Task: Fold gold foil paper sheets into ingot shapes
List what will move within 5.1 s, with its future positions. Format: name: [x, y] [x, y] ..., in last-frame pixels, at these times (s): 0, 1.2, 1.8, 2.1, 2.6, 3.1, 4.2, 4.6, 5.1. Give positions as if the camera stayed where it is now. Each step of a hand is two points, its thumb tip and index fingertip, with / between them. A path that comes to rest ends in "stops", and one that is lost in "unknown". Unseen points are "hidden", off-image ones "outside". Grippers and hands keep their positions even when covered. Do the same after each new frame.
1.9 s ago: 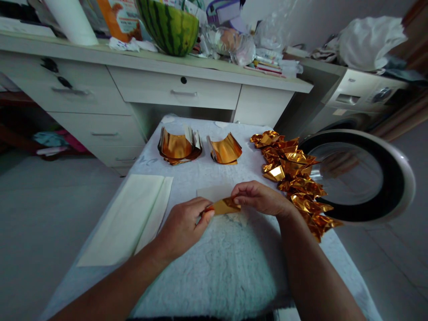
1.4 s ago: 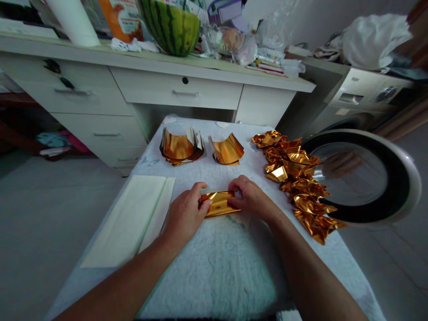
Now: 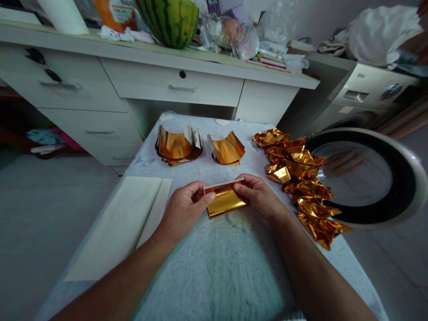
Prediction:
gold foil paper sheet: [225, 198] [225, 198] [224, 198] [224, 198] [224, 197] [224, 197] [219, 201] stops
left hand: [216, 194]/[213, 198] [210, 188]/[210, 192] [208, 188]/[209, 192] [208, 188]/[208, 192] [208, 188]/[208, 192] [207, 188]/[208, 192] [202, 194]/[204, 197] [201, 196]/[203, 199] [202, 195]/[211, 199]
right hand: [233, 186]/[235, 189] [232, 187]/[235, 189] [234, 184]/[238, 190] [234, 184]/[237, 189] [233, 184]/[237, 190] [233, 183]/[237, 190] [227, 190]/[231, 193] [227, 194]/[229, 184] [227, 193]/[223, 200]

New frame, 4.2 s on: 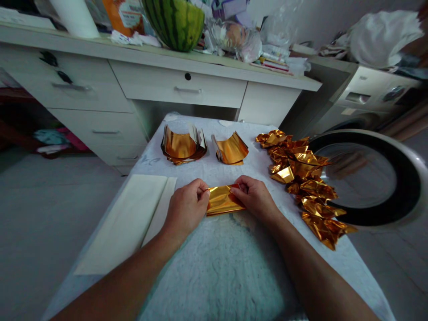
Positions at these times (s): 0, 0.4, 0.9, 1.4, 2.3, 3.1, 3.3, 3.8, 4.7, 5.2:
gold foil paper sheet: [223, 200] [222, 201] [221, 200] [219, 202] [218, 202] [221, 203] [221, 203] [215, 203] [223, 203] [220, 197]
left hand: [207, 192]/[209, 195] [205, 195]/[207, 198] [207, 194]/[215, 198] [213, 204]/[216, 198] [205, 215]/[215, 197] [203, 216]/[215, 198] [203, 215]/[216, 198] [211, 214]/[216, 199] [208, 221]/[217, 200] [208, 205]/[214, 208]
right hand: [231, 189]/[235, 192] [231, 193]/[233, 184] [231, 193]/[228, 199] [225, 202]/[226, 197] [209, 212]/[226, 198] [242, 213]/[238, 181] [240, 207]/[236, 183] [216, 214]/[218, 211] [243, 213]/[241, 209] [237, 211]/[231, 205]

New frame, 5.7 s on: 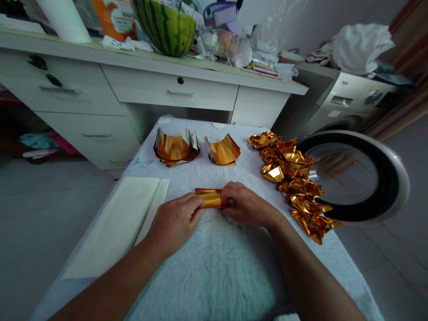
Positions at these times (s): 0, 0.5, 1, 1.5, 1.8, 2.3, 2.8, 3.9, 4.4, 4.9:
gold foil paper sheet: [211, 198] [212, 201] [211, 202] [211, 203] [210, 202] [211, 202] [211, 202] [206, 203] stops
left hand: [200, 208]/[202, 210] [202, 209]/[204, 216] [199, 208]/[199, 213] [194, 211]/[198, 213] [194, 210]/[197, 211] [194, 208]/[198, 211] [194, 209]/[198, 210] [192, 211]/[196, 213] [188, 212]/[196, 209] [195, 210]/[196, 207]
right hand: [227, 209]/[225, 209] [224, 207]/[224, 214] [227, 206]/[227, 210] [227, 207]/[228, 212] [226, 208]/[228, 212] [226, 207]/[229, 212] [227, 207]/[227, 211] [217, 207]/[215, 211] [207, 208]/[213, 207] [202, 210]/[211, 203]

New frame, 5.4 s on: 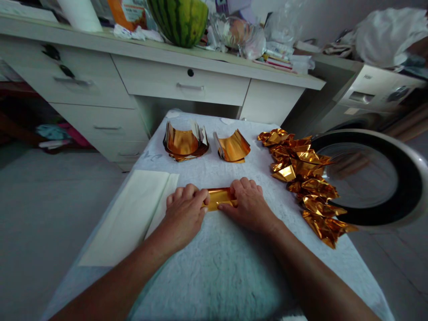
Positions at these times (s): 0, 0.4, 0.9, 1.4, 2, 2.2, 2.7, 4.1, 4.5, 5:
gold foil paper sheet: [216, 199] [218, 199] [215, 199] [216, 199] [220, 197] [220, 199] [223, 197] [214, 173] [214, 182] [217, 199]
left hand: [202, 208]/[207, 205] [202, 208]/[207, 209] [205, 207]/[207, 208] [203, 207]/[207, 207] [202, 206]/[203, 187] [202, 206]/[204, 190] [205, 204]/[208, 202] [217, 194]/[215, 187] [204, 184]/[207, 184] [204, 192]/[200, 179]
right hand: [221, 205]/[231, 195] [237, 203]/[244, 191] [227, 203]/[225, 204] [224, 205]/[224, 190] [240, 202]/[236, 189] [238, 203]/[235, 193] [238, 201]/[239, 200] [222, 200]/[211, 184] [236, 184]/[236, 179] [231, 189]/[234, 187]

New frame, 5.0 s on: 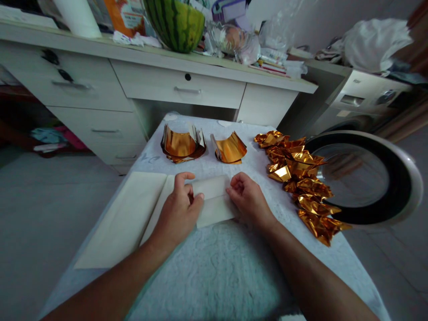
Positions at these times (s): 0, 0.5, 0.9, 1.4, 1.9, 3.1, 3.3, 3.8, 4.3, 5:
left hand: [201, 193]/[197, 180] [202, 202]/[212, 199] [209, 210]/[223, 205] [216, 216]/[224, 206] [220, 227]/[223, 205] [208, 202]/[212, 199] [208, 203]/[213, 198] [208, 202]/[214, 198] [210, 206]/[221, 203] [211, 204]/[220, 203]
right hand: [228, 190]/[231, 187] [229, 197]/[227, 199] [245, 204]/[235, 200] [242, 215]/[228, 211] [237, 209]/[233, 214] [229, 197]/[229, 199] [228, 197]/[229, 192] [227, 198]/[229, 195] [229, 199]/[227, 197] [228, 202]/[225, 195]

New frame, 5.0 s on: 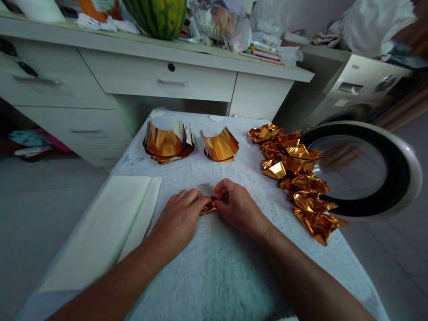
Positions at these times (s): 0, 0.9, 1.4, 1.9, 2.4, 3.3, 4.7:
left hand: [201, 206]/[211, 204] [199, 208]/[212, 202] [199, 207]/[211, 202] [199, 207]/[211, 201] [196, 207]/[206, 204] [196, 207]/[206, 204] [189, 206]/[195, 212]
right hand: [219, 203]/[215, 196] [218, 199]/[219, 203] [216, 200]/[217, 205] [217, 198]/[218, 205] [217, 202]/[215, 205] [216, 201]/[216, 205] [218, 201]/[210, 209]

